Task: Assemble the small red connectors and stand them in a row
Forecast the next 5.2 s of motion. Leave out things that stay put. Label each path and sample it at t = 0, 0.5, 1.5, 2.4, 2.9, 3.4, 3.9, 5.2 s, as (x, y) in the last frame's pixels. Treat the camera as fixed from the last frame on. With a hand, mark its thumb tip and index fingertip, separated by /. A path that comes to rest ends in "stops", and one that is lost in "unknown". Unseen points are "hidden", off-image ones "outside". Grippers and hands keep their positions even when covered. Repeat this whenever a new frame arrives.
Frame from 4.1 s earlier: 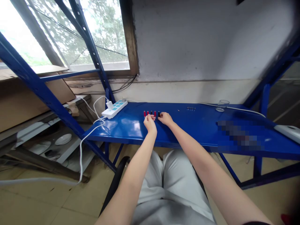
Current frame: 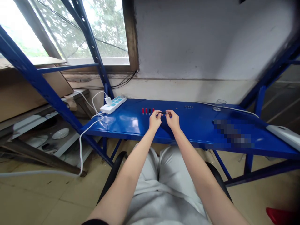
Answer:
left hand: (160, 114)/(161, 112) (163, 114)/(163, 113) (160, 111)/(161, 119) (163, 112)/(164, 113) (161, 112)/(162, 118) (159, 111)/(160, 120) (162, 111)/(162, 112) (160, 110)/(160, 115)
right hand: (168, 113)/(165, 112) (170, 110)/(169, 118) (169, 111)/(168, 119) (171, 109)/(170, 118) (170, 110)/(169, 118) (169, 110)/(169, 119) (171, 110)/(169, 118) (164, 112)/(164, 114)

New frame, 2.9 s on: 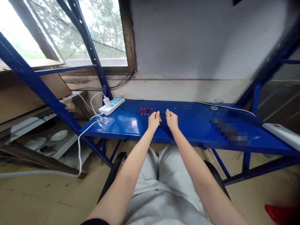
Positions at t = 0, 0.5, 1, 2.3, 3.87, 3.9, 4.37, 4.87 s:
small black connector: (163, 114) (162, 115) (163, 114) (160, 112) (161, 114) (161, 114) (173, 108) (173, 108)
right hand: (168, 110)/(167, 118) (167, 110)/(167, 119) (169, 110)/(168, 118) (162, 112)/(162, 114) (159, 117)/(160, 117) (158, 117)/(161, 118) (170, 109)/(171, 110) (173, 110)/(173, 110)

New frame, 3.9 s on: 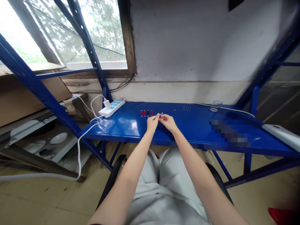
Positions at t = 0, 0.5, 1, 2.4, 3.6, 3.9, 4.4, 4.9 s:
small black connector: (160, 116) (173, 110) stops
small red connector: (151, 112) (151, 112) (151, 112) (151, 112) (153, 111) (157, 112) stops
left hand: (160, 114)/(161, 118) (158, 114)/(161, 118) (161, 116)/(163, 122) (150, 114)/(153, 117) (146, 114)/(148, 117) (154, 112)/(153, 111) (158, 114)/(157, 114) (153, 112)/(154, 114)
right hand: (158, 119)/(160, 119) (170, 111)/(171, 112) (172, 112)/(173, 111) (176, 114)/(178, 112) (153, 114)/(152, 113) (159, 115)/(157, 112) (161, 116)/(157, 112) (163, 114)/(161, 112)

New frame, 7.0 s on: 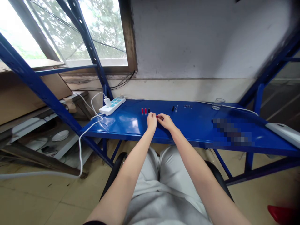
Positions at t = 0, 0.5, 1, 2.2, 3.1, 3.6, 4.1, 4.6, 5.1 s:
small red connector: (158, 117) (159, 116) (172, 112) (173, 110) stops
right hand: (157, 119)/(156, 118) (158, 118)/(157, 117) (171, 112)/(173, 113) (173, 111)/(174, 111) (175, 112)/(175, 112) (176, 112)/(177, 113) (175, 112)/(176, 113) (175, 114)/(176, 114) (174, 112)/(174, 115)

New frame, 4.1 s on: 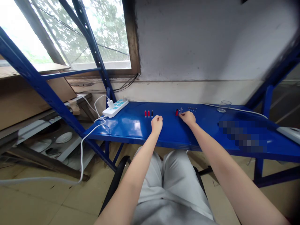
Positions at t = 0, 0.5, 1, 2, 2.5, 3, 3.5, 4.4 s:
small black connector: (152, 113) (152, 113) (152, 113) (153, 113) (153, 113) (161, 115) (165, 115) (165, 116)
left hand: (161, 117)/(162, 121) (161, 117)/(162, 121) (161, 117)/(162, 120) (155, 119)/(150, 109) (155, 115)/(152, 109) (160, 113)/(160, 112) (164, 116)/(163, 115) (164, 116)/(164, 116)
right hand: (179, 115)/(180, 116) (180, 117)/(180, 116) (179, 115)/(179, 118) (169, 116)/(168, 120) (169, 117)/(168, 121) (169, 116)/(168, 120) (170, 115)/(169, 118) (170, 115)/(170, 122)

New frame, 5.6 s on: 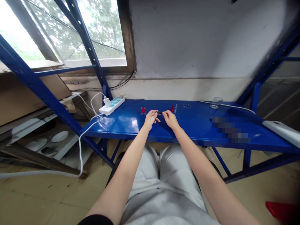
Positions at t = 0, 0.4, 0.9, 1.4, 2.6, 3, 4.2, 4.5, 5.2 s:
left hand: (158, 112)/(158, 111) (157, 112)/(157, 111) (157, 112)/(157, 112) (156, 111)/(156, 112) (154, 110)/(156, 117) unknown

